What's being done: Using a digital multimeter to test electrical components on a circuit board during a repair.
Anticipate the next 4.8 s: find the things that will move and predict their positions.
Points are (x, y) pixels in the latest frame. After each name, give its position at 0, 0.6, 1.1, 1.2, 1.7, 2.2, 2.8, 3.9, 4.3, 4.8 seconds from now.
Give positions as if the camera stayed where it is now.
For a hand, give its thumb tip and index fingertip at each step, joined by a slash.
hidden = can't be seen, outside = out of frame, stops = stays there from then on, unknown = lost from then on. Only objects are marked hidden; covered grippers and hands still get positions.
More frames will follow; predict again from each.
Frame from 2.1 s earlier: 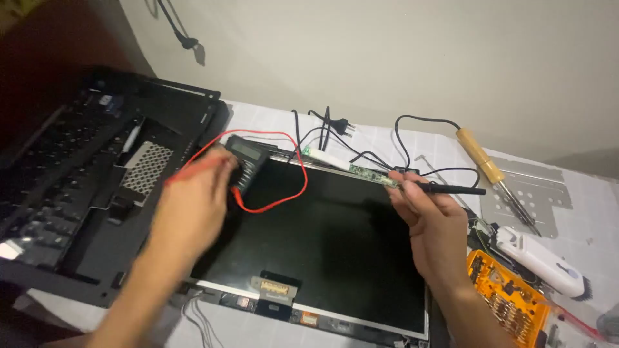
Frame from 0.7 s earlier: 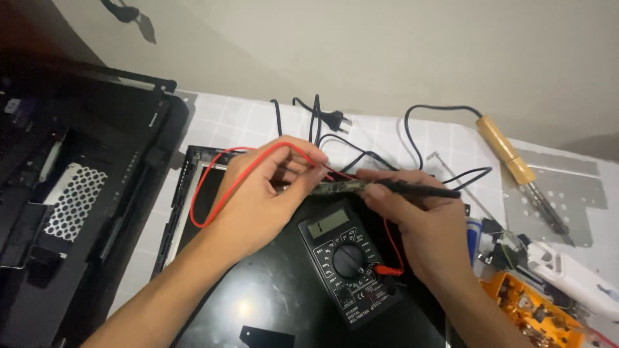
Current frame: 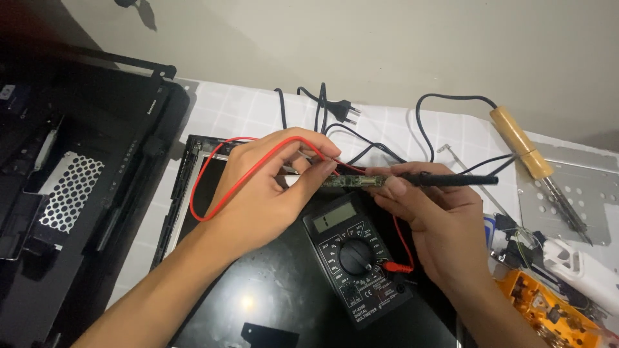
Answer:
narrow green circuit board: (327, 181) (327, 185) (328, 189) (327, 189) (327, 189) (326, 191) stops
red test probe with lead: (314, 151) (324, 156) (323, 159) (322, 159) (319, 160) (316, 164) stops
black test probe with lead: (445, 180) (446, 160) (439, 150) stops
left hand: (332, 162)/(335, 161) (336, 169)/(342, 158) (337, 172)/(341, 160) (337, 173)/(335, 164) (336, 175)/(333, 171) (333, 179)/(332, 176) stops
right hand: (393, 185)/(392, 173) (393, 181)/(397, 194) (394, 181)/(389, 175) (393, 181)/(392, 181) (394, 179)/(392, 180) (395, 183)/(391, 176) stops

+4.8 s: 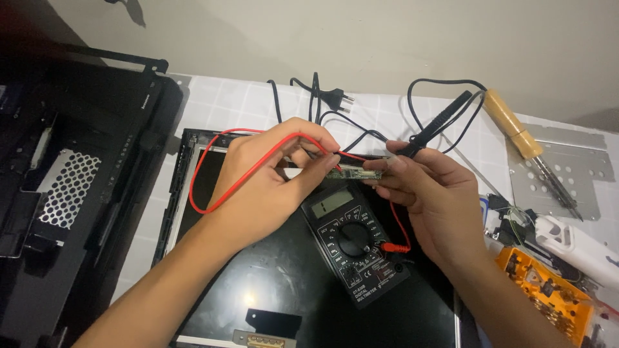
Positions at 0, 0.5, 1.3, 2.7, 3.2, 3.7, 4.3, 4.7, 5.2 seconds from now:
left hand: (335, 160)/(332, 155) (334, 165)/(334, 164) (336, 167)/(333, 165) (336, 163)/(335, 163) (334, 165)/(334, 165) stops

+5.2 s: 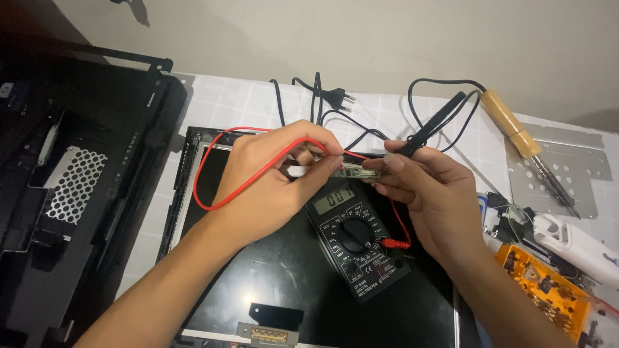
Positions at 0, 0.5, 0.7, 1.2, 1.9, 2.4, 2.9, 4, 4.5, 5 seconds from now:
black test probe with lead: (429, 127) (429, 126) (428, 127) (428, 127) (427, 128) (425, 128) (423, 130) (420, 147) stops
right hand: (394, 160)/(393, 161) (392, 160)/(384, 152) (391, 161)/(387, 156) (391, 161)/(386, 154) (389, 161)/(385, 153) (388, 161)/(387, 162) (388, 163)/(388, 163) (383, 169)/(394, 182) stops

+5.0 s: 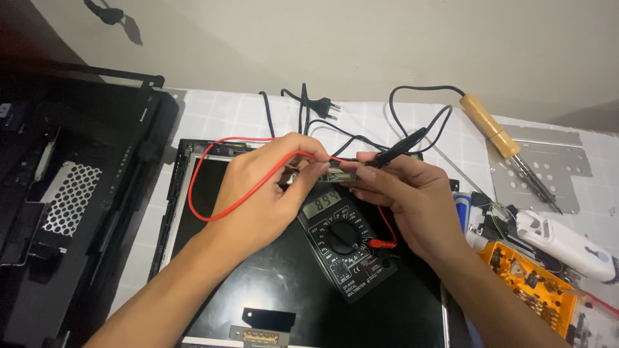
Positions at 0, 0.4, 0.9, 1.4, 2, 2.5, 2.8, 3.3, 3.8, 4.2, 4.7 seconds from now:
right hand: (364, 173)/(379, 186) (364, 174)/(379, 188) (364, 173)/(370, 182) (364, 173)/(378, 187) (364, 173)/(372, 185) (363, 173)/(361, 173) (364, 174)/(367, 181) (364, 173)/(368, 181) (363, 173)/(361, 174) stops

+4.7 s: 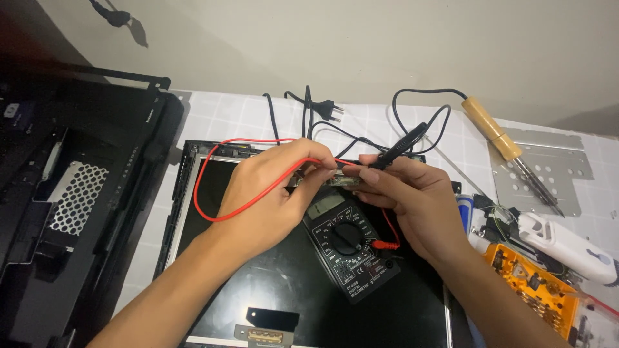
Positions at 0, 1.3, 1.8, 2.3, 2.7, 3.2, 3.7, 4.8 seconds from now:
narrow green circuit board: (317, 180) (319, 180) (320, 180) (322, 182) (313, 173) (311, 179) (318, 186) (323, 193)
red test probe with lead: (312, 160) (312, 162) (317, 161) (320, 163) (290, 140) (275, 164) (294, 160) (312, 177)
black test probe with lead: (399, 148) (398, 148) (402, 157) (405, 165) (410, 161) (416, 180) (405, 185) (403, 173)
left hand: (327, 168)/(329, 175) (329, 172)/(330, 177) (333, 170)/(333, 175) (335, 172)/(336, 178) (310, 146)/(312, 144) (287, 169)/(288, 168) (312, 168)/(313, 169) (322, 180)/(334, 182)
right hand: (368, 175)/(368, 177) (368, 175)/(377, 185) (373, 179)/(363, 165) (377, 186)/(366, 168) (381, 177)/(372, 165) (381, 192)/(366, 173) (374, 197)/(363, 176) (373, 192)/(391, 213)

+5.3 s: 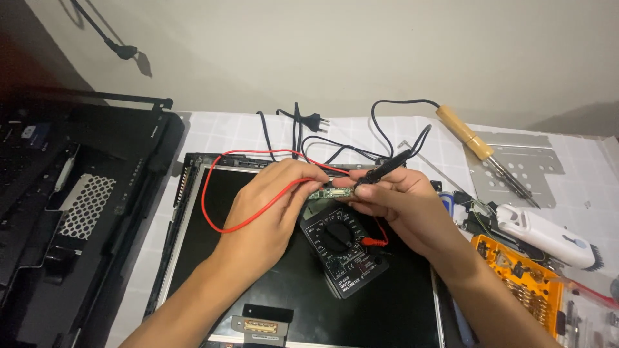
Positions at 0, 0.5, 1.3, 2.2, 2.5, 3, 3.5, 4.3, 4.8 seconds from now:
narrow green circuit board: (313, 194) (313, 196) (313, 196) (316, 196) (316, 196) (317, 197) (317, 198) (294, 209) (298, 203)
red test probe with lead: (306, 181) (307, 182) (304, 180) (304, 181) (304, 177) (304, 178) (303, 179) (311, 194) (308, 189)
black test probe with lead: (383, 169) (377, 160) (376, 159) (377, 160) (378, 160) (375, 159) (375, 158) (363, 164) (359, 164)
left hand: (314, 180)/(323, 183) (315, 183)/(325, 186) (314, 181)/(326, 182) (313, 181)/(325, 184) (317, 184)/(324, 184) (318, 183)/(323, 186) (318, 185)/(324, 186) (329, 195)/(342, 193) (324, 191)/(337, 189)
right hand: (359, 188)/(348, 190) (361, 185)/(364, 194) (360, 184)/(359, 189) (362, 185)/(351, 181) (362, 186)/(352, 183) (361, 186)/(365, 195) (362, 185)/(355, 184) (355, 191)/(349, 198) (353, 189)/(337, 186)

